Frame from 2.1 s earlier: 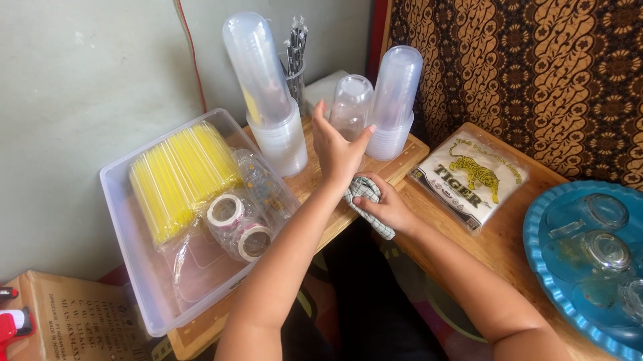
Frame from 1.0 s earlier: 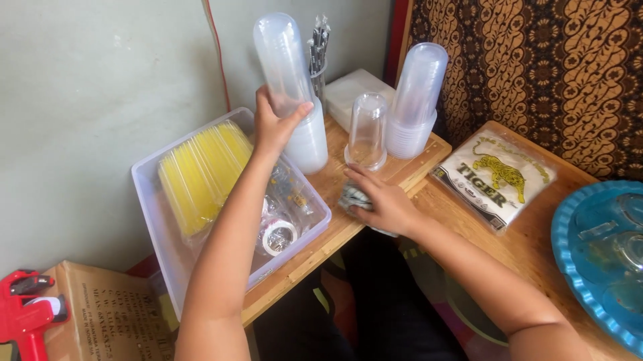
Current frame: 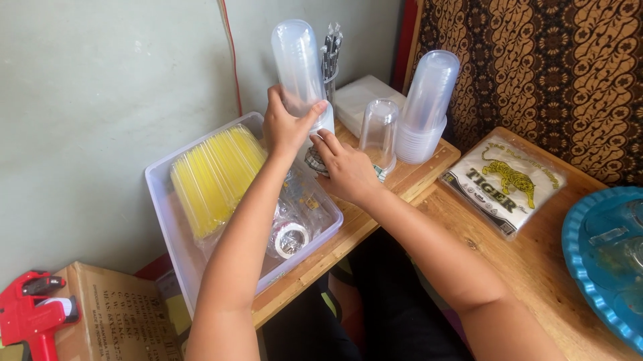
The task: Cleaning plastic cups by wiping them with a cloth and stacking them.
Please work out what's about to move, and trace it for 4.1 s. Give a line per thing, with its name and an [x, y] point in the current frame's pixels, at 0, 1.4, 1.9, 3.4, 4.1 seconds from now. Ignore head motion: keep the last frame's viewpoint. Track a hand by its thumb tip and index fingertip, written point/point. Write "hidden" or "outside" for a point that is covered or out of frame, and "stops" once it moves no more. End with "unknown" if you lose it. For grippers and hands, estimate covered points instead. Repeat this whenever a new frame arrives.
grey checked cloth: [320, 161] [322, 154] [324, 154] [360, 209] [388, 197]
clear plastic cup: [298, 63] [298, 65] [295, 51] [344, 185] [395, 192]
left hand: [325, 104]/[285, 90] [328, 107]/[288, 86] [324, 88]/[289, 61] [375, 205]/[337, 179] [393, 245]/[375, 195]
right hand: [325, 180]/[313, 138] [327, 173]/[317, 133] [324, 169]/[317, 133] [369, 217]/[376, 217] [390, 249]/[392, 173]

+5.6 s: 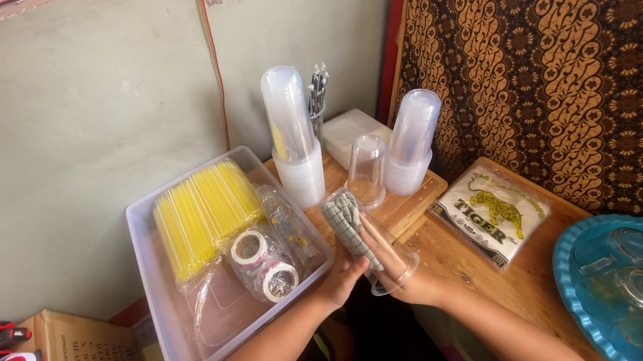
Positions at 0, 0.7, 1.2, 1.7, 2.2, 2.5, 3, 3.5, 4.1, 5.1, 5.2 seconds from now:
left hand: [366, 259]/[353, 215] [379, 275]/[367, 223] [374, 271]/[367, 235] [378, 279]/[362, 223] [380, 263]/[353, 218] [376, 262]/[340, 217] [385, 270]/[334, 213] [367, 248]/[341, 222] [376, 253]/[356, 217] [377, 258]/[344, 216] [379, 260]/[346, 219]
right hand: [368, 268]/[359, 229] [367, 273]/[357, 231] [368, 269]/[361, 221] [368, 264]/[369, 210] [359, 268]/[352, 238] [363, 261]/[363, 210] [385, 272]/[351, 225] [357, 270]/[355, 218] [355, 261]/[358, 213] [368, 259]/[369, 214] [369, 253]/[369, 212]

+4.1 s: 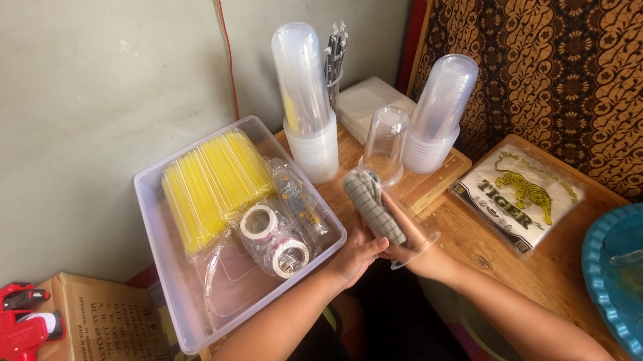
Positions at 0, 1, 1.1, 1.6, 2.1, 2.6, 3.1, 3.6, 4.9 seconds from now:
grey checked cloth: [372, 205] [374, 206] [372, 207] [377, 203] [379, 200] [380, 206] [377, 207] [357, 204] [377, 203]
left hand: [390, 235]/[370, 196] [390, 240]/[357, 194] [392, 242]/[358, 198] [397, 244]/[358, 190] [401, 252]/[359, 190] [400, 253]/[354, 192] [397, 250]/[364, 192] [399, 247]/[365, 194] [392, 235]/[350, 188]
right hand: [367, 242]/[373, 192] [381, 241]/[384, 193] [383, 235]/[384, 192] [389, 225]/[388, 188] [370, 236]/[375, 198] [388, 229]/[383, 203] [391, 235]/[387, 194] [385, 243]/[360, 221] [384, 241]/[386, 201]

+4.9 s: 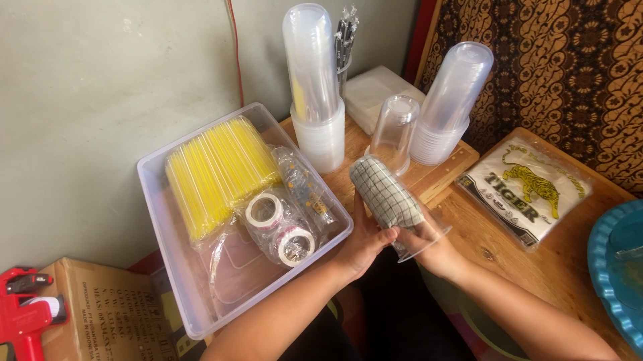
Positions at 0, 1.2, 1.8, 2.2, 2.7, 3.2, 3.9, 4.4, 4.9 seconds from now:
grey checked cloth: [384, 194] [377, 200] [368, 201] [375, 208] [382, 216] [400, 235] [399, 230] [405, 212] [406, 201]
clear plastic cup: [396, 207] [393, 209] [387, 218] [387, 210] [380, 206] [379, 204] [366, 206] [370, 205] [369, 199]
left hand: [400, 226]/[357, 179] [393, 225]/[354, 181] [376, 223]/[381, 192] [393, 228]/[375, 189] [391, 226]/[358, 185] [383, 216]/[362, 186] [367, 220]/[372, 191] [377, 213]/[381, 184] [384, 216]/[367, 188]
right hand: [390, 232]/[394, 192] [397, 260]/[387, 190] [366, 278]/[367, 210] [373, 257]/[378, 196] [407, 301]/[387, 229] [424, 281]/[408, 254] [411, 300]/[383, 232] [410, 241]/[388, 206] [402, 218]/[393, 186]

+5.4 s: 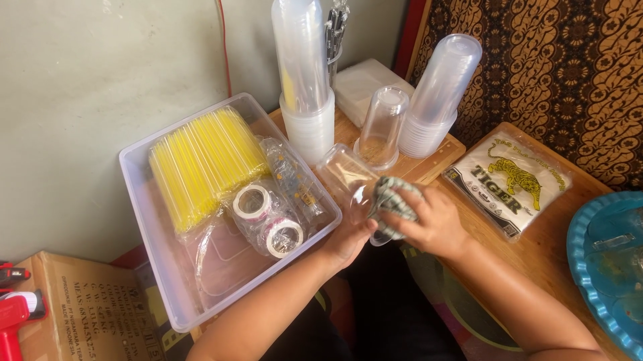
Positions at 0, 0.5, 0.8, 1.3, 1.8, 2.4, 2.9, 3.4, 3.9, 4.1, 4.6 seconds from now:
grey checked cloth: [395, 206] [405, 194] [412, 194] [402, 194] [402, 190] [402, 217] [403, 205] [399, 191] [401, 203] [400, 193] [401, 201]
clear plastic cup: [357, 191] [362, 187] [367, 184] [365, 177] [361, 180] [360, 188] stops
left hand: [383, 221]/[364, 178] [372, 212]/[367, 180] [381, 213]/[365, 182] [384, 224]/[358, 174] [385, 225]/[357, 178] [381, 227]/[373, 189] [387, 228]/[368, 183] [385, 222]/[365, 186] [387, 229]/[363, 185] [387, 224]/[366, 179] [391, 229]/[365, 186]
right hand: [388, 224]/[383, 214] [388, 209]/[397, 184] [404, 213]/[411, 193] [392, 216]/[396, 192] [391, 214]/[397, 184] [398, 238]/[393, 227] [392, 230]/[397, 205] [395, 226]/[396, 183] [391, 227]/[396, 202] [392, 224]/[397, 186] [392, 222]/[395, 199]

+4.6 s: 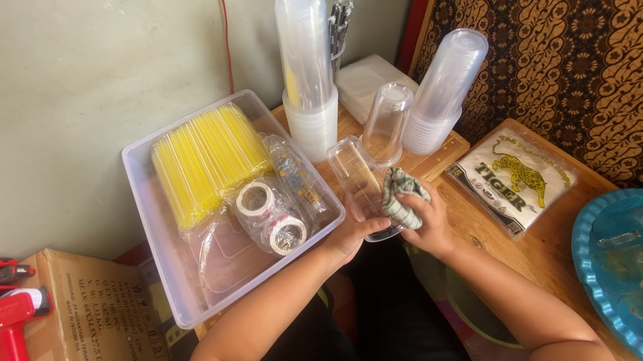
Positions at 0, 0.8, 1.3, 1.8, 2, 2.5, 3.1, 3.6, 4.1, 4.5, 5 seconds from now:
grey checked cloth: [404, 198] [405, 191] [424, 196] [396, 216] [426, 173] [428, 173] [434, 204] [424, 180] [434, 211] [428, 207] [430, 180]
clear plastic cup: [363, 188] [363, 193] [382, 204] [389, 212] [399, 226] [401, 235] [409, 260] [402, 243] [408, 263] [398, 267] [394, 225]
left hand: [393, 226]/[368, 182] [395, 228]/[372, 186] [393, 237]/[390, 195] [389, 217]/[405, 191] [385, 215]/[401, 194] [394, 230]/[402, 198] [403, 259]/[418, 227] [405, 252]/[404, 211] [403, 272]/[421, 236] [386, 255]/[429, 257] [376, 215]/[399, 206]
right hand: [394, 218]/[397, 196] [402, 222]/[404, 183] [436, 224]/[413, 180] [400, 251]/[389, 227] [423, 197]/[419, 169] [423, 199]/[420, 172] [429, 190]/[408, 190] [419, 195]/[410, 170] [430, 194]/[408, 198] [430, 195]/[410, 190] [415, 201]/[426, 171]

